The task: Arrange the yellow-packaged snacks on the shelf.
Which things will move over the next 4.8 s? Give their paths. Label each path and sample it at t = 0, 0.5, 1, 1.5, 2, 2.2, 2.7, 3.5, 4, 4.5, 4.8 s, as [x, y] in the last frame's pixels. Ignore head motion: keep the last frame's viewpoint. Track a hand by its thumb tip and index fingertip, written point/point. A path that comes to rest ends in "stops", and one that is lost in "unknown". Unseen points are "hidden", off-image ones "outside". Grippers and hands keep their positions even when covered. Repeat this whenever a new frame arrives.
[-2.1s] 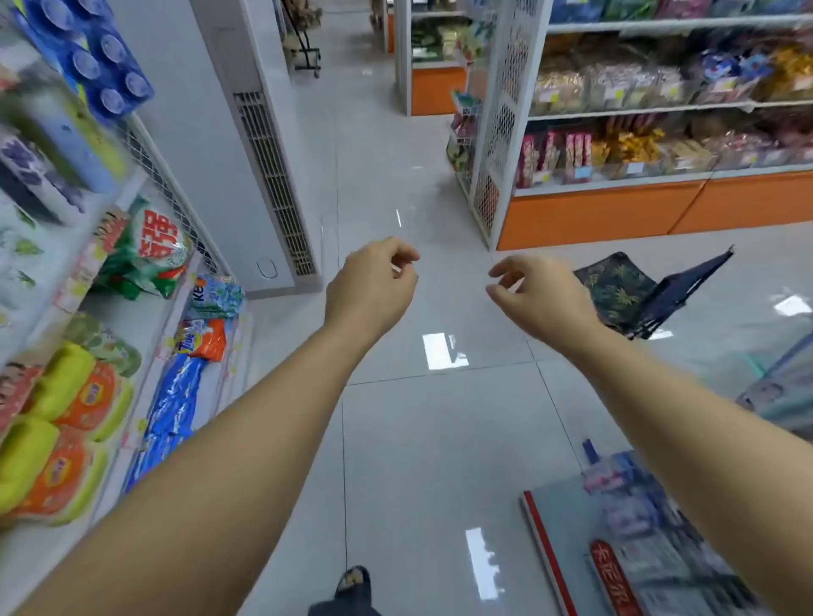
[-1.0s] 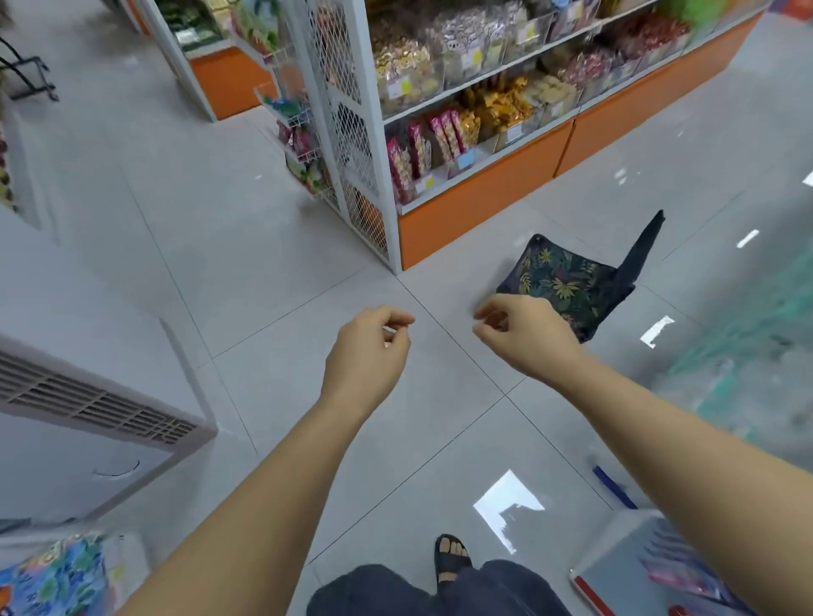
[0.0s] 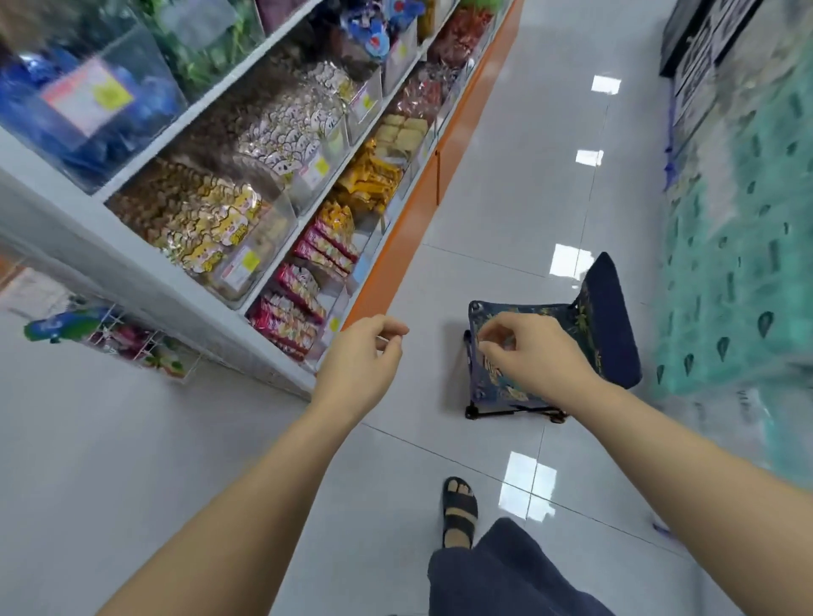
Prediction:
left hand: [393, 331]/[406, 325] [390, 160]/[399, 159] [377, 116]/[387, 116] [330, 122]/[336, 117] [331, 195]/[333, 191] [339, 217]/[340, 208] [351, 257]/[349, 256] [344, 256]/[340, 258] [349, 252]/[342, 262] [369, 250]/[362, 250] [372, 230]/[367, 227]
right hand: [484, 339]/[478, 334] [451, 176]/[449, 177] [413, 87]/[413, 92] [350, 99]/[350, 106] [357, 155]/[364, 155] [362, 170]/[364, 180] [376, 225]/[369, 231] [370, 231]/[371, 236] [369, 233]/[366, 237] [381, 203]/[368, 187] [382, 203]/[367, 185]

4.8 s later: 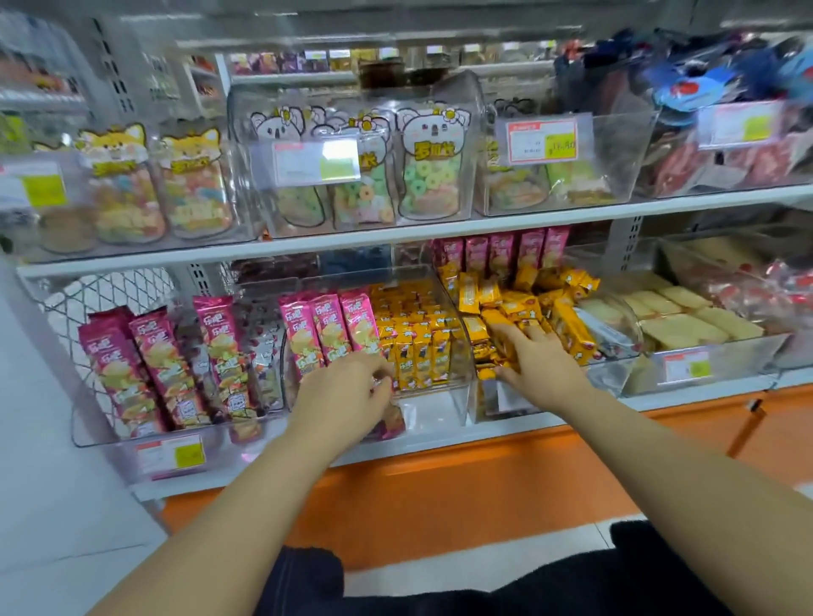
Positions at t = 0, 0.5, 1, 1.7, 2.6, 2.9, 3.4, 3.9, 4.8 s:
small bunch of yellow snack packets: hidden [476, 310] [484, 313] [420, 275] [375, 286] [360, 283] [374, 279] hidden hidden
bunch of yellow snack packets: hidden [507, 334] [528, 326] [504, 284] [409, 281] [406, 283] hidden hidden hidden
stack of yellow snack packets: hidden hidden hidden hidden hidden hidden hidden [510, 303] [493, 277]
left hand: [389, 371]/[397, 362] [485, 346]/[489, 289] [484, 339]/[490, 291] [421, 314]/[424, 282] [379, 314]/[375, 279] [380, 325]/[374, 293] [410, 333]/[407, 313] [457, 336]/[464, 294] [402, 310]/[409, 304]
right hand: [494, 365]/[494, 319] [494, 364]/[486, 314] [533, 330]/[516, 295] [498, 303]/[503, 261] [401, 310]/[404, 273] [402, 312]/[392, 278] [487, 309]/[481, 294] [500, 330]/[510, 287] [502, 317]/[497, 278]

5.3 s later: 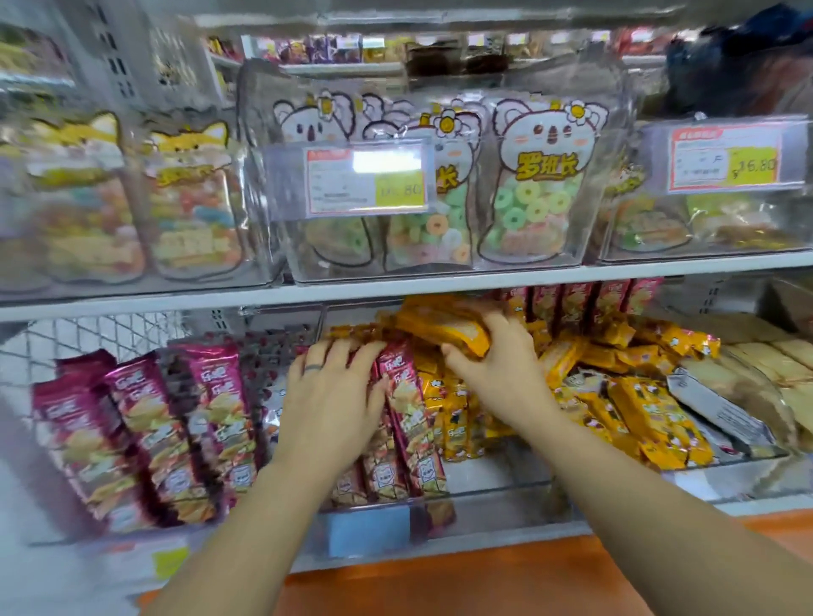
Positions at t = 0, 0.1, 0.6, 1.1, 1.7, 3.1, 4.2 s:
stack of yellow snack packets: [445, 324] [432, 319] [364, 320] [423, 322] [423, 322] hidden hidden
handful of yellow snack packets: hidden hidden hidden hidden hidden [572, 422] [458, 333]
left hand: [381, 386]/[373, 351] [379, 384]/[375, 351] [364, 384]/[366, 352] [365, 388]/[369, 350] [367, 389]/[369, 351] [438, 423]/[444, 382] [417, 410]/[422, 390]
right hand: [444, 346]/[456, 308] [433, 338]/[443, 299] [394, 353]/[375, 305] [455, 329]/[459, 287] [462, 348]/[469, 337] [550, 434]/[549, 382] [462, 362]/[451, 329]

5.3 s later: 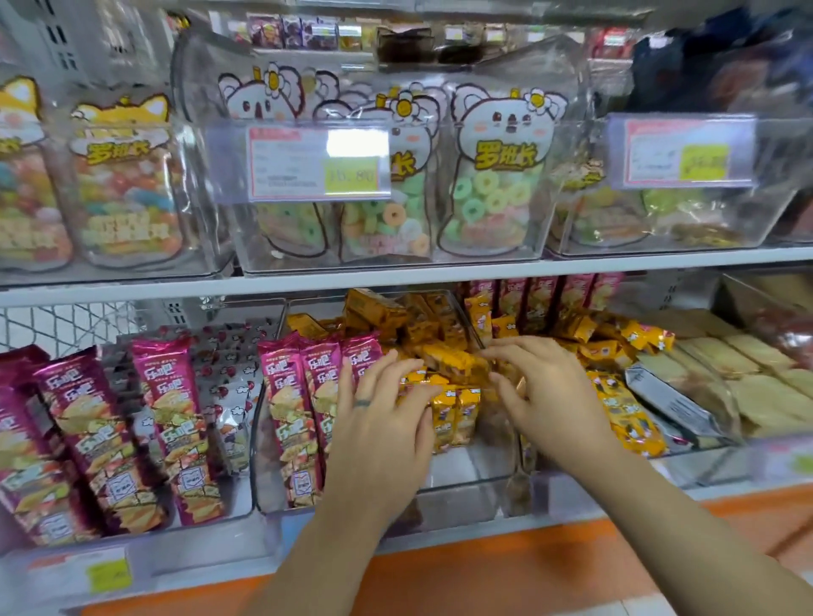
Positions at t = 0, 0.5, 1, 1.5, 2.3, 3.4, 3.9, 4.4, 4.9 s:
small bunch of yellow snack packets: hidden [558, 435] [574, 432] [488, 369] [432, 424] [485, 437] hidden hidden hidden
handful of yellow snack packets: hidden [600, 422] [612, 423] [612, 361] [464, 404] hidden hidden hidden hidden
large bunch of yellow snack packets: hidden hidden hidden hidden hidden [562, 407] [597, 388] [590, 394] [570, 386]
left hand: [426, 406]/[435, 397] [557, 411]/[563, 388] [555, 441]/[569, 409] [486, 371]/[498, 333] [430, 418]/[434, 353] [501, 401]/[516, 377] [544, 371]/[535, 322] [543, 382]/[515, 323] [551, 405]/[563, 336]
right hand: [493, 378]/[482, 355] [576, 449]/[580, 387] [579, 445]/[579, 409] [601, 409]/[606, 359] [457, 412]/[456, 373] [552, 416]/[555, 383] [588, 388]/[607, 336] [592, 395]/[611, 345] [582, 397]/[604, 341]

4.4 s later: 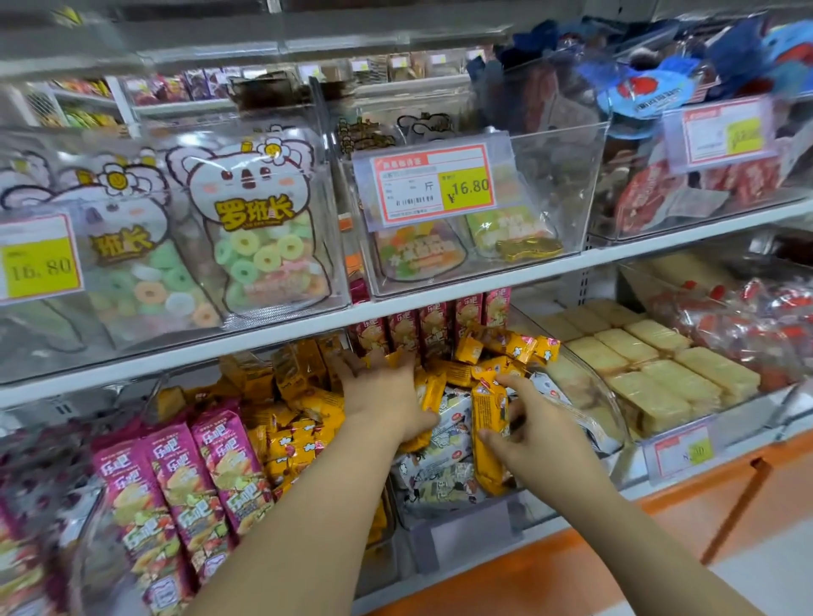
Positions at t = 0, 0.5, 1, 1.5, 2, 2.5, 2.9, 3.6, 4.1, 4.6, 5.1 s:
large bunch of yellow snack packets: [483, 419] [459, 415] [474, 409] [471, 424] [461, 365] [275, 481] [243, 510] [216, 538] [244, 556] [214, 576] [214, 576]
left hand: [439, 413]/[408, 353] [446, 438]/[452, 361] [464, 442]/[475, 361] [471, 455]/[473, 374] [472, 396]/[450, 305] [322, 499]/[239, 424] [270, 536]/[216, 437] [216, 588]/[241, 504] [225, 575]/[267, 558] [339, 481]/[366, 470] [471, 389]/[470, 328]
right hand: [478, 423]/[492, 365] [468, 427]/[483, 362] [479, 420]/[493, 383] [480, 422]/[491, 394] [471, 403]/[486, 361] [308, 477]/[317, 405] [287, 503]/[309, 470] [266, 543]/[270, 493] [288, 528]/[283, 494] [423, 423]/[416, 395] [505, 381]/[513, 322]

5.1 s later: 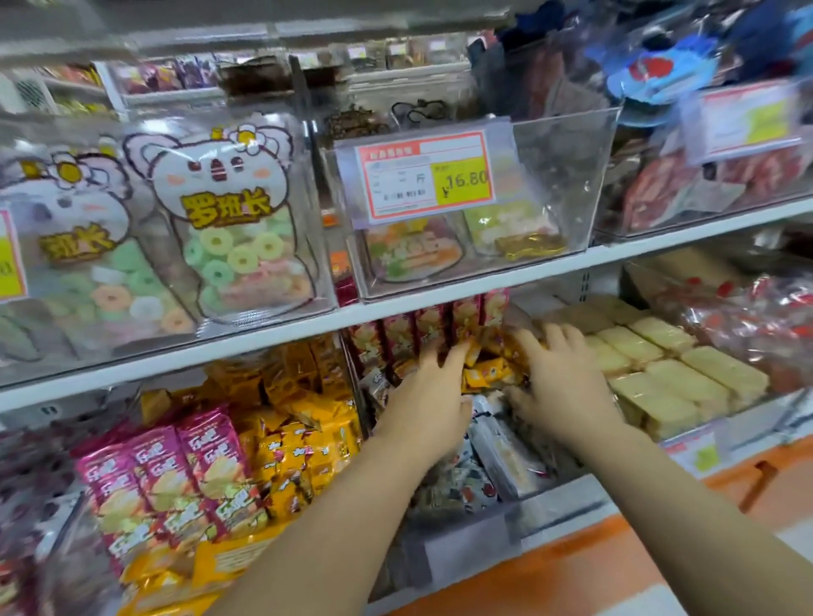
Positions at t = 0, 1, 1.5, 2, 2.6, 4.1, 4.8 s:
bunch of yellow snack packets: [493, 362] [471, 368] [295, 441] [299, 440] [315, 447] [283, 458] [281, 456]
left hand: [468, 392]/[468, 328] [434, 415]/[438, 343] [269, 526]/[277, 441] [299, 552]/[285, 442] [304, 502]/[286, 414] [239, 421]/[230, 360] [235, 433]/[217, 392]
right hand: [504, 383]/[513, 321] [480, 412]/[484, 347] [274, 502]/[273, 426] [262, 548]/[268, 403] [293, 532]/[314, 461] [266, 510]/[260, 427] [245, 544]/[249, 445]

